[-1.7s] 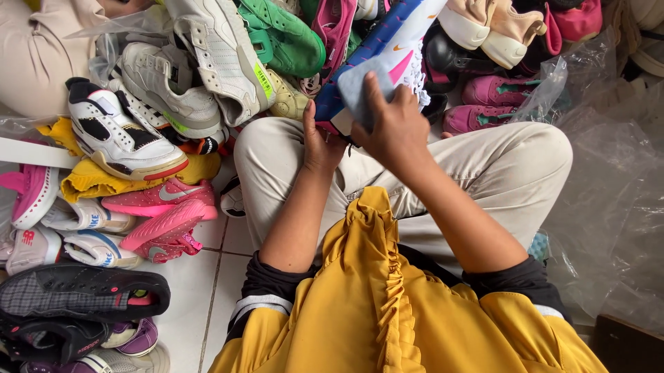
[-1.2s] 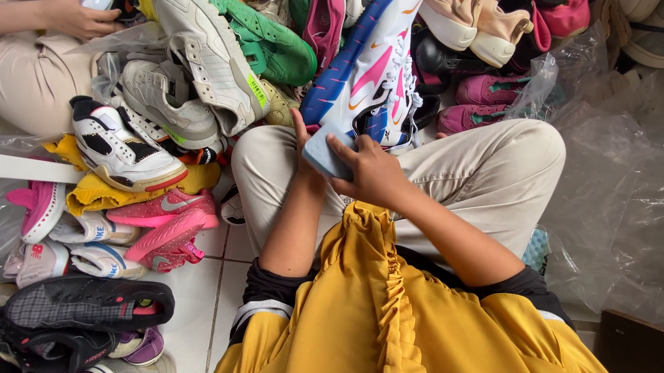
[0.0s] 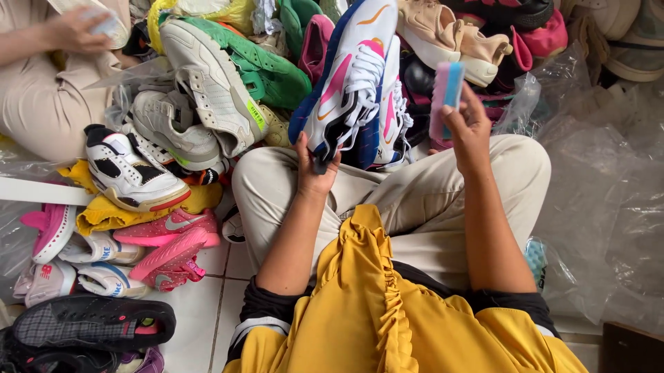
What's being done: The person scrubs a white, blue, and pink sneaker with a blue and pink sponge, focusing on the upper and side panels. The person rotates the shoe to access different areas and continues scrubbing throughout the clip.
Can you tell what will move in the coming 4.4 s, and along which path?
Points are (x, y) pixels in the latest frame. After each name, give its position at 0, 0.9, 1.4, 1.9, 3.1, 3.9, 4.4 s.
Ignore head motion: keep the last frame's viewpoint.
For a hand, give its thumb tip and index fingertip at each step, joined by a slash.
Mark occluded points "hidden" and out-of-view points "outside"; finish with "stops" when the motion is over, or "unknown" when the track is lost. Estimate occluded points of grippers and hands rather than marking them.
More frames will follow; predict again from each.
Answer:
white, blue and pink sneaker: (348, 83) (374, 102) (377, 98) (376, 98) (375, 95) (383, 91) (381, 90)
blue and pink sponge: (447, 100) (421, 68) (465, 51) (434, 77) (427, 84) (419, 96) (426, 89)
left hand: (303, 133)/(316, 127) (325, 133)/(334, 135) (323, 130)/(344, 133) (322, 129)/(340, 130) (315, 131)/(350, 140) (330, 139)/(326, 129) (355, 141)/(345, 111)
right hand: (446, 108)/(459, 79) (411, 95)/(429, 57) (455, 62)/(485, 31) (418, 102)/(446, 67) (423, 100)/(442, 66) (410, 109)/(433, 81) (424, 97)/(440, 68)

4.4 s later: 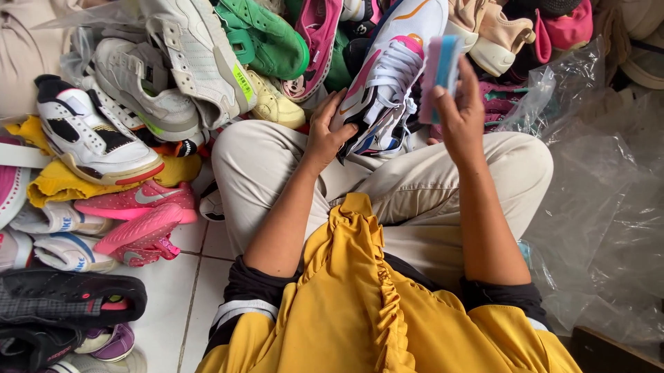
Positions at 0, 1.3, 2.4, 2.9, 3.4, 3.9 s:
white, blue and pink sneaker: (389, 70) (381, 83) (383, 78) (384, 77) (390, 80) (386, 82)
blue and pink sponge: (441, 78) (390, 54) (414, 40) (426, 69) (435, 94) (427, 76)
right hand: (438, 88)/(461, 55) (401, 91)/(389, 38) (428, 79)/(418, 23) (433, 92)/(435, 52) (441, 121)/(443, 80) (424, 109)/(439, 63)

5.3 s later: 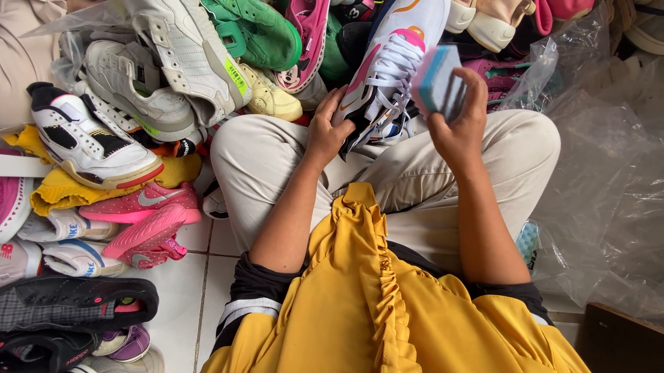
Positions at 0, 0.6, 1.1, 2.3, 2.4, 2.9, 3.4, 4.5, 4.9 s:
white, blue and pink sneaker: (392, 66) (389, 67) (389, 68) (387, 66) (388, 66) (387, 68) (368, 81) (389, 70) (376, 73)
blue and pink sponge: (439, 83) (420, 96) (445, 84) (429, 64) (430, 64) (480, 51) (390, 47) (451, 57) (406, 46)
right hand: (440, 120)/(455, 74) (408, 126)/(435, 86) (466, 102)/(435, 75) (446, 85)/(431, 48) (442, 91)/(428, 45) (481, 67)/(494, 52) (371, 88)/(405, 31) (443, 92)/(485, 33) (410, 83)/(414, 16)

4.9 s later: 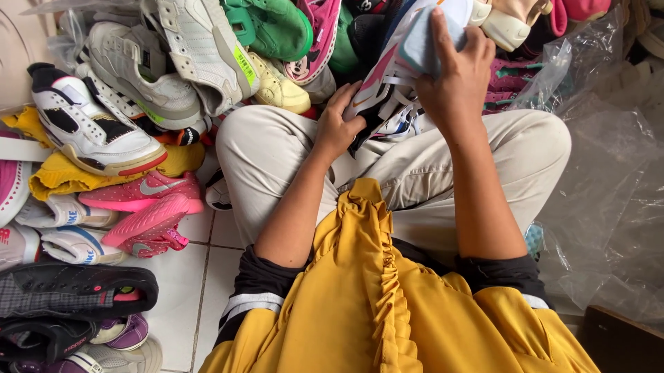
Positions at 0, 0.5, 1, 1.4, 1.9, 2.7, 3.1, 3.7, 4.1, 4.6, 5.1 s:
white, blue and pink sneaker: (392, 68) (409, 65) (387, 83) (400, 70) (412, 78) (408, 81) (415, 80) (413, 79) (415, 79) (425, 87) (445, 87)
blue and pink sponge: (427, 41) (455, 68) (419, 60) (421, 82) (431, 95) (441, 60) (453, 90) (429, 120) (428, 135) (513, 105) (518, 103)
left hand: (360, 120)/(361, 82) (361, 120)/(362, 82) (361, 120)/(362, 80) (363, 122)/(366, 84) (367, 122)/(370, 89) (363, 117)/(365, 88) (366, 113)/(366, 87) (363, 109)/(365, 88) (371, 112)/(368, 92) (381, 124)/(376, 98) (434, 128)/(440, 81)
right hand: (429, 79)/(439, 10) (452, 103)/(473, 43) (428, 94)/(431, 31) (427, 110)/(430, 58) (431, 127)/(448, 74) (432, 95)/(461, 32) (438, 119)/(472, 71) (406, 156)/(425, 107) (429, 144)/(410, 126) (546, 120)/(486, 90) (547, 114)/(484, 91)

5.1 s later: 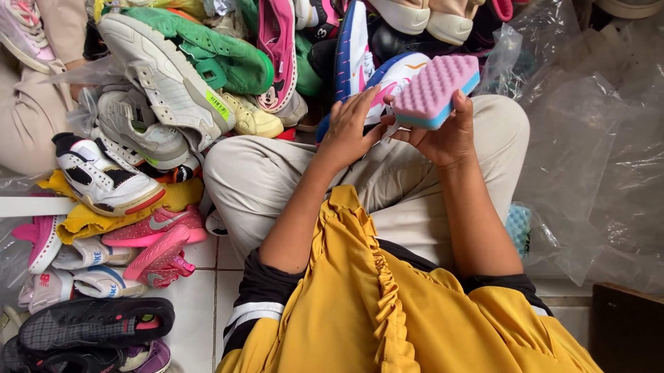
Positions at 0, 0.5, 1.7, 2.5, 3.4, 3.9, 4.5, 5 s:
white, blue and pink sneaker: (386, 89) (398, 85) (391, 89) (327, 81) (327, 68) (331, 93) (325, 73) (326, 74)
blue and pink sponge: (437, 90) (443, 91) (459, 92) outside outside (321, 52) (359, 16) (369, 37)
left hand: (387, 127)/(380, 85) (385, 96)/(390, 85) (356, 134)/(354, 115) (324, 106)/(305, 57) (313, 85)/(322, 91) (320, 89)/(330, 95) (309, 91)/(324, 100) (310, 92)/(324, 102)
right hand: (462, 94)/(408, 86) (460, 95)/(422, 84) (495, 94)/(434, 79) outside outside (349, 79)/(329, 10) (360, 49)/outside (365, 71)/(389, 20)

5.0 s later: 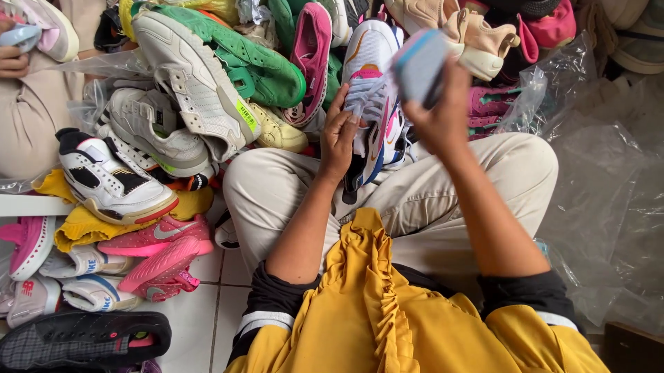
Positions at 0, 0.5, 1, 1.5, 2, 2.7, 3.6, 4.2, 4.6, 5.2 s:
blue and pink sponge: (420, 68) (392, 81) (424, 90) (420, 89) (422, 94) (413, 87) (393, 82) (428, 97) (400, 104) (426, 104)
left hand: (353, 117)/(363, 127) (362, 122)/(371, 129) (371, 122)/(367, 115) (377, 111)/(373, 106) (347, 121)/(347, 121) (341, 120)/(345, 122) (340, 124)/(343, 118) (331, 122)/(331, 110) (360, 128)/(360, 113) (324, 122)/(328, 121)
right hand: (410, 101)/(443, 55) (386, 111)/(415, 60) (409, 103)/(441, 77) (400, 105)/(438, 77) (409, 118)/(455, 73) (401, 103)/(434, 67) (393, 105)/(403, 61) (417, 104)/(452, 78) (389, 122)/(418, 88) (420, 104)/(444, 81)

